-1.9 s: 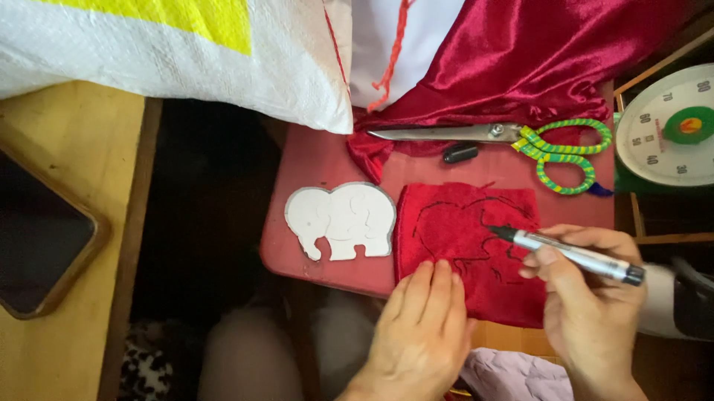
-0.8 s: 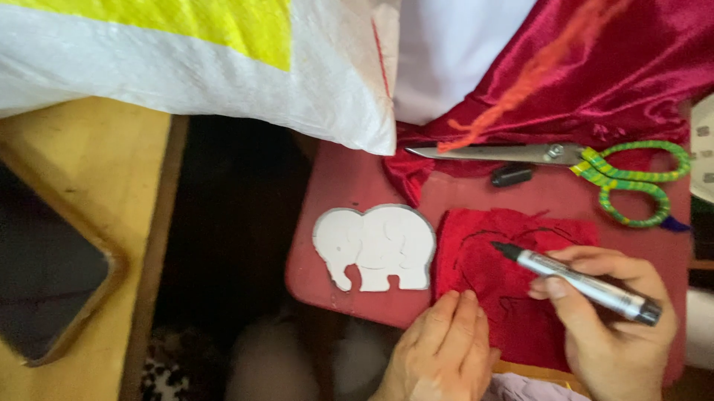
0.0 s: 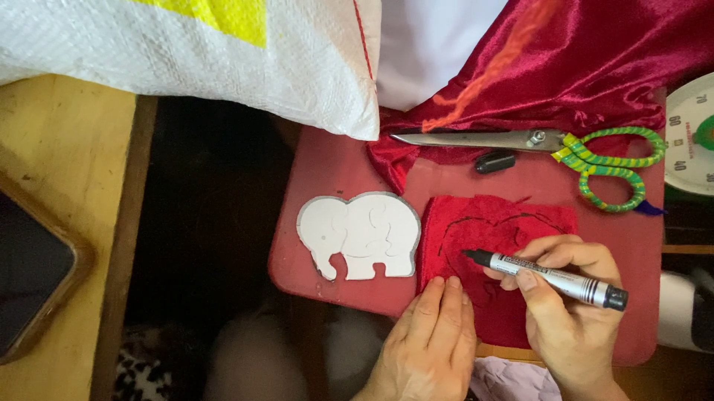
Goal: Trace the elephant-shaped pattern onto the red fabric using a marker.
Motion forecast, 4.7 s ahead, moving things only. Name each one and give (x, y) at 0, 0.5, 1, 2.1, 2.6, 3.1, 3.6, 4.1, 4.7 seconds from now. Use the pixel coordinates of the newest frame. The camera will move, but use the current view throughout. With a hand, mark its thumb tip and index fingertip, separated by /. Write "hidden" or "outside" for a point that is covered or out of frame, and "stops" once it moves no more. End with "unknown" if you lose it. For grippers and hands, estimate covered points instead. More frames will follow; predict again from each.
black and silver permanent marker: (547, 278) (542, 275) (541, 273) (548, 273) (542, 273) (598, 262) (594, 282) (606, 289) (554, 302)
left hand: (465, 330)/(470, 302) (457, 327)/(466, 301) (457, 328)/(466, 300) (465, 325)/(466, 301) (459, 327)/(466, 301) (480, 329)/(468, 302) stops
right hand: (524, 272)/(545, 265) (523, 270)/(541, 262) (521, 270)/(544, 259) (529, 267)/(551, 260) (523, 268)/(541, 264) (580, 257)/(611, 249) (576, 284)/(597, 270) (584, 291)/(613, 276) (533, 303)/(554, 294)

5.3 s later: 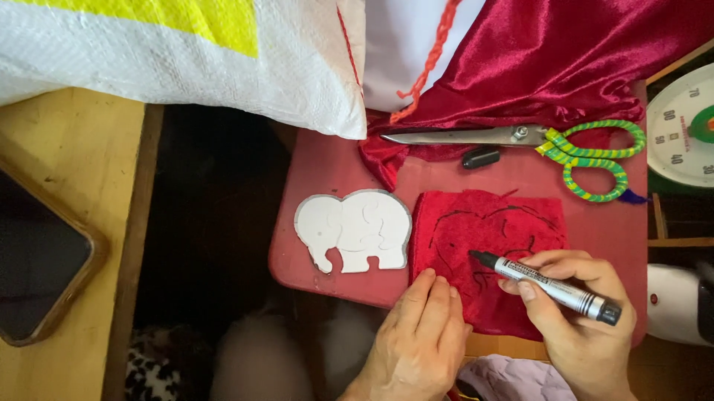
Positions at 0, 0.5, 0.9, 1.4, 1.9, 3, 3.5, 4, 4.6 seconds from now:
black and silver permanent marker: (546, 285) (544, 282) (544, 280) (543, 279) (540, 278) (544, 285) (546, 286) (555, 290) (668, 265)
left hand: (466, 318)/(457, 292) (468, 316)/(457, 290) (469, 316)/(457, 289) (443, 282)/(451, 256) (458, 235)/(459, 238) (435, 233)/(466, 223) (435, 236)/(464, 222) (431, 232)/(467, 221) (422, 237)/(457, 215)
right hand: (526, 289)/(546, 277) (524, 287)/(545, 274) (525, 285)/(544, 273) (525, 283)/(545, 270) (519, 281)/(540, 271) (522, 284)/(541, 275) (525, 286)/(543, 276) (541, 286)/(556, 280) (659, 260)/(686, 253)

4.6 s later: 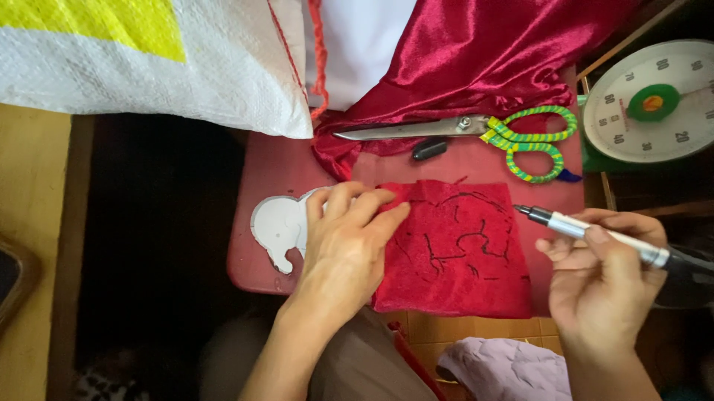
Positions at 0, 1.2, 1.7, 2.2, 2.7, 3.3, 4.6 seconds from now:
black and silver permanent marker: (598, 237) (548, 243) (550, 244) (548, 247) (549, 250) (545, 253) (539, 246)
left hand: (376, 231)/(407, 207) (409, 304)/(416, 307) (415, 297)/(417, 302) (416, 292)/(418, 296) (419, 292)/(420, 292) (419, 295)/(420, 291) (418, 287)/(418, 290)
right hand: (590, 233)/(611, 225) (538, 239)/(555, 231) (539, 240)/(555, 235) (539, 244)/(552, 236) (539, 249)/(554, 238) (532, 254)/(553, 242) (525, 252)/(553, 233)

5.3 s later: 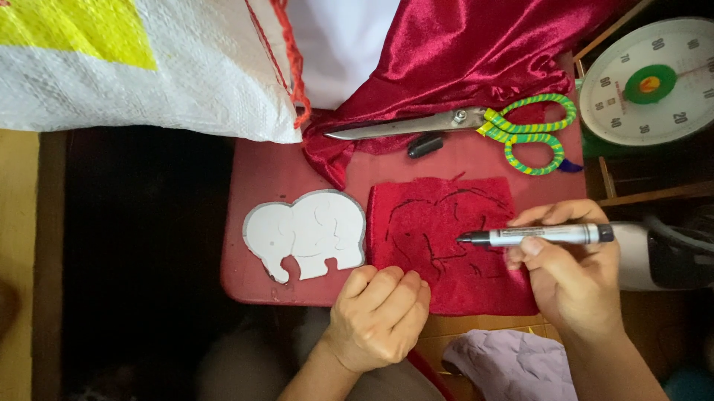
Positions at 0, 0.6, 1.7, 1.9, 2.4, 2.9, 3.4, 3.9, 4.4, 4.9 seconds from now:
black and silver permanent marker: (537, 235) (526, 242) (507, 249) (528, 245) (540, 243) (542, 245) (566, 241) (544, 247) (532, 225) (495, 224)
left hand: (424, 297)/(427, 291) (420, 294)/(424, 291) (426, 281)/(425, 277) (427, 281)/(426, 279) (428, 283)/(426, 279) (426, 280)/(425, 279) (429, 279)/(424, 280) (427, 280)/(424, 280) (425, 289)/(427, 278) (421, 277)/(421, 279)
right hand: (526, 244)/(550, 224) (513, 250)/(539, 232) (495, 259)/(519, 240) (515, 254)/(542, 235) (524, 248)/(553, 231) (525, 250)/(554, 233) (555, 245)/(582, 227) (528, 252)/(556, 236) (514, 233)/(538, 216) (480, 232)/(497, 217)

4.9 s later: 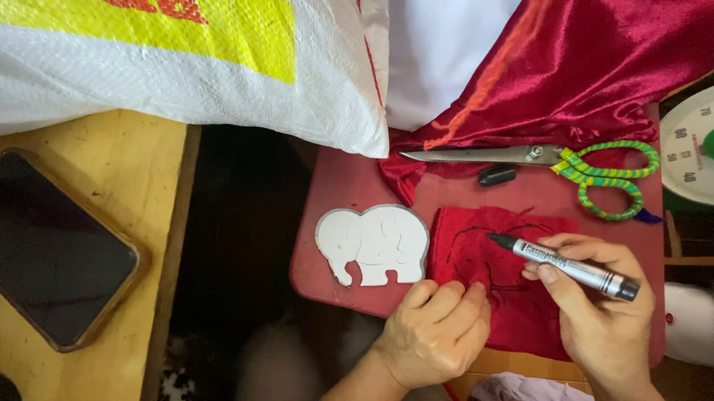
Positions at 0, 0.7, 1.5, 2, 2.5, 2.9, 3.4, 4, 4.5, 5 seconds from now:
black and silver permanent marker: (563, 265) (556, 265) (551, 273) (560, 273) (572, 277) (551, 267) (544, 263) (548, 264) (553, 269) (569, 269)
left hand: (485, 305)/(484, 307) (426, 233)/(441, 224) (480, 196)/(481, 197) unknown
right hand: (545, 271)/(567, 258) (541, 271)/(559, 259) (528, 276)/(537, 259) (558, 279)/(549, 279) (538, 277)/(542, 259) (533, 271)/(542, 255) (524, 269)/(536, 252) (529, 269)/(539, 254) (534, 272)/(542, 258) (552, 271)/(561, 258)

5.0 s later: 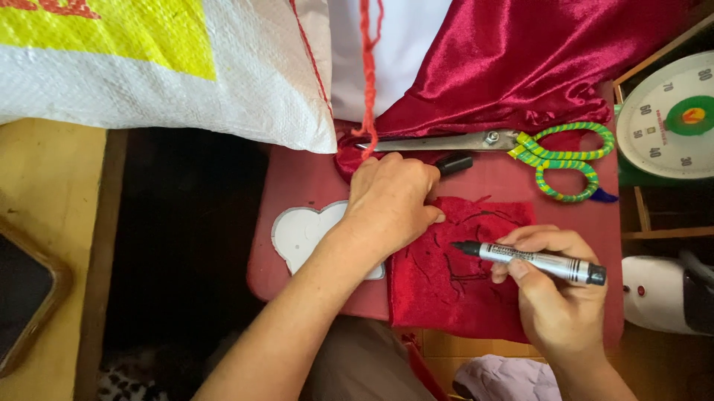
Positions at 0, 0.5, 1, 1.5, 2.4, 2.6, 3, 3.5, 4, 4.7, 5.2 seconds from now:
black and silver permanent marker: (529, 262) (550, 266) (529, 265) (533, 259) (522, 270) (527, 266) (526, 269) (529, 266) (527, 268) (518, 262) (517, 263)
left hand: (442, 219)/(423, 204) (511, 254)/(506, 242) (468, 241)/(465, 240) (414, 242)/(423, 221) (399, 234)/(441, 224) (408, 241)/(450, 219) (423, 238)/(448, 224) (425, 241)/(439, 226) (424, 243)/(442, 221) (398, 244)/(446, 219) (398, 242)/(445, 219)
right hand: (513, 264)/(521, 251) (517, 264)/(524, 249) (509, 267)/(518, 253) (515, 261)/(524, 246) (505, 271)/(510, 260) (508, 267)/(514, 256) (507, 268)/(514, 258) (510, 265)/(519, 253) (511, 266)/(519, 254) (499, 265)/(507, 250) (499, 264)/(505, 252)

